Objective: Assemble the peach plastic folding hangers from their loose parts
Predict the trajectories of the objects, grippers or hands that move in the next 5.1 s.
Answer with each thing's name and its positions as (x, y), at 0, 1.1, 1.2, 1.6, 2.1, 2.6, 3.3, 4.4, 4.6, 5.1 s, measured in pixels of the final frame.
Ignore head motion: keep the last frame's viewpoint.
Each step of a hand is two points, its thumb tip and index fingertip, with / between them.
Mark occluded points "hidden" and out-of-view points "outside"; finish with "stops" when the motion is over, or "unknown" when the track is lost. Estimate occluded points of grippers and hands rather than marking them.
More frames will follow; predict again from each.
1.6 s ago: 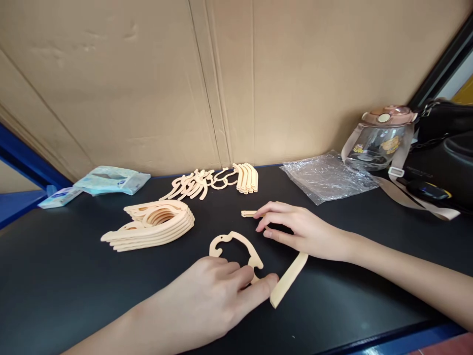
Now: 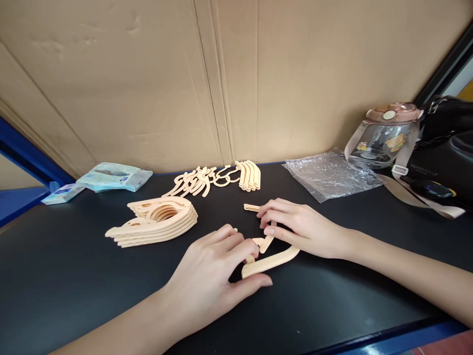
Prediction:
peach folding hanger body with hook: (283, 256) (284, 249) (284, 252) (283, 262) (286, 271) (282, 273) (248, 239) (252, 228) (252, 228) (253, 222)
peach hanger arm with curled end: (264, 244) (258, 234) (257, 237) (254, 237) (254, 234) (258, 233) (250, 213) stops
peach hanger arm with curled end: (218, 246) (218, 246) (218, 246) (218, 246) (218, 246) (218, 246) (218, 246) (204, 326) (250, 316) (290, 187)
left hand: (271, 278)/(255, 265) (249, 244)/(261, 226) (248, 244)/(260, 233) (229, 237)/(257, 227) (236, 237)/(247, 218) (253, 254)/(265, 241) (252, 245)/(245, 225) (237, 306)/(226, 307) (270, 284)/(264, 285) (262, 268)/(273, 244)
right hand: (266, 230)/(263, 234) (271, 228)/(259, 230) (271, 228)/(261, 232) (277, 230)/(267, 234) (278, 226)/(279, 229) (270, 249)/(284, 255) (269, 265)/(255, 243) (271, 277)/(265, 264) (274, 280)/(271, 281) (284, 196)/(275, 210)

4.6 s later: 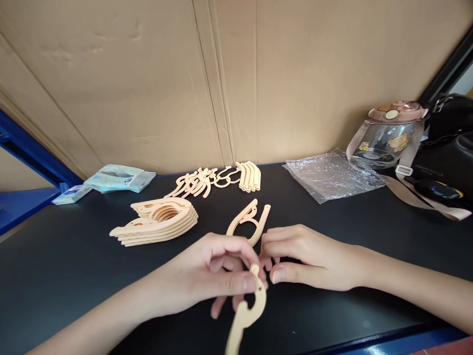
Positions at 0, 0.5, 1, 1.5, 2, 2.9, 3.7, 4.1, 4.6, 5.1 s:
peach folding hanger body with hook: (248, 227) (249, 224) (227, 220) (226, 216) (226, 229) (218, 238) stops
peach hanger arm with curled end: (249, 213) (249, 212) (230, 212) (231, 210) (232, 212) (228, 221) (225, 213) (219, 210) (210, 206) (211, 205)
peach hanger arm with curled end: (242, 316) (286, 189) (276, 211) (277, 223) (277, 224) (269, 233) (266, 231) (271, 233) (269, 241) (264, 231)
left hand: (262, 285)/(258, 285) (258, 269)/(269, 245) (251, 264)/(247, 245) (248, 246)/(255, 236) (239, 244)/(254, 228) (244, 256)/(251, 258) (249, 255)/(249, 258) (248, 253)/(249, 256) (246, 247)/(246, 250) (250, 252)/(245, 258)
right hand: (267, 281)/(266, 281) (279, 197)/(271, 212) (273, 213)/(269, 220) (265, 229)/(275, 237) (264, 230)/(275, 238) (262, 241)/(264, 252) (267, 229)/(274, 252) (264, 246)/(263, 253) (263, 253)/(274, 258) (262, 238)/(264, 253)

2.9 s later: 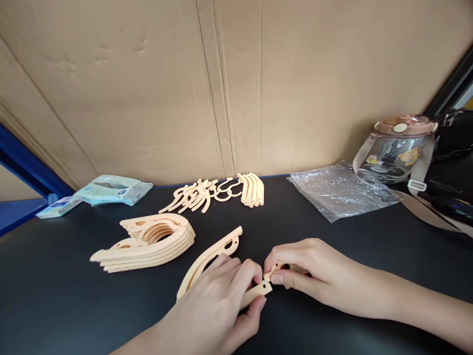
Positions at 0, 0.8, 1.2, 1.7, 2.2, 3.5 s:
peach hanger arm with curled end: (230, 246) (226, 236) (220, 232) (209, 227) (211, 226) (217, 230)
peach hanger arm with curled end: (282, 269) (279, 266) (286, 270) (284, 281) (278, 270) (283, 285)
left hand: (249, 292)/(258, 295) (255, 291)/(256, 296) (254, 289)/(255, 293) (251, 279)/(251, 285) (256, 288)/(250, 296) (258, 290)/(266, 291)
right hand: (271, 275)/(274, 288) (277, 260)/(286, 288) (275, 284)/(273, 290) (273, 293)/(287, 298) (272, 274)/(274, 292) (278, 298)/(297, 301)

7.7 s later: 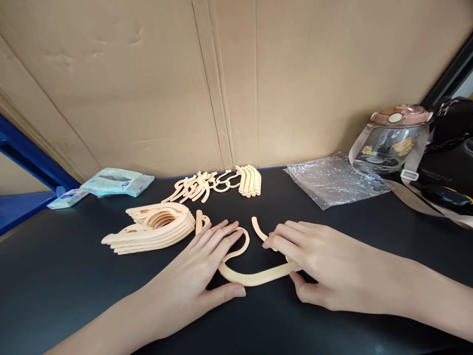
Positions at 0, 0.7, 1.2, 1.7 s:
peach folding hanger body with hook: (238, 261) (251, 260) (260, 262) (257, 258)
peach hanger arm with curled end: (204, 223) (214, 229) (238, 248) (236, 245)
peach hanger arm with curled end: (264, 235) (263, 228) (262, 223) (253, 227)
left hand: (244, 286)/(246, 233) (232, 267)/(251, 239) (226, 265)/(254, 239) (230, 258)/(249, 231)
right hand: (297, 267)/(268, 254) (283, 266)/(281, 265) (293, 246)/(275, 257) (278, 239)/(271, 242)

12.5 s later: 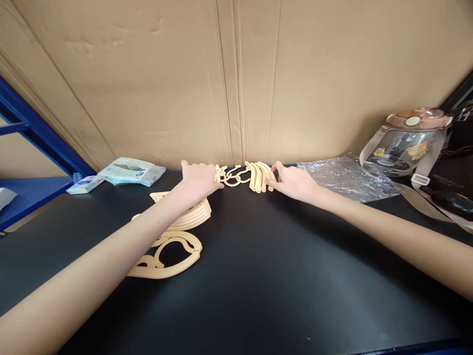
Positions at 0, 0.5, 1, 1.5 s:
pair of curved peach hanger bars: (268, 175) (280, 180) (282, 185) (301, 209)
left hand: (225, 184)/(213, 181) (229, 182)/(213, 183) (292, 296)/(299, 260) (268, 251)/(277, 241)
right hand: (268, 181)/(273, 176) (291, 184)/(285, 172) (283, 193)/(287, 183) (312, 224)/(299, 215)

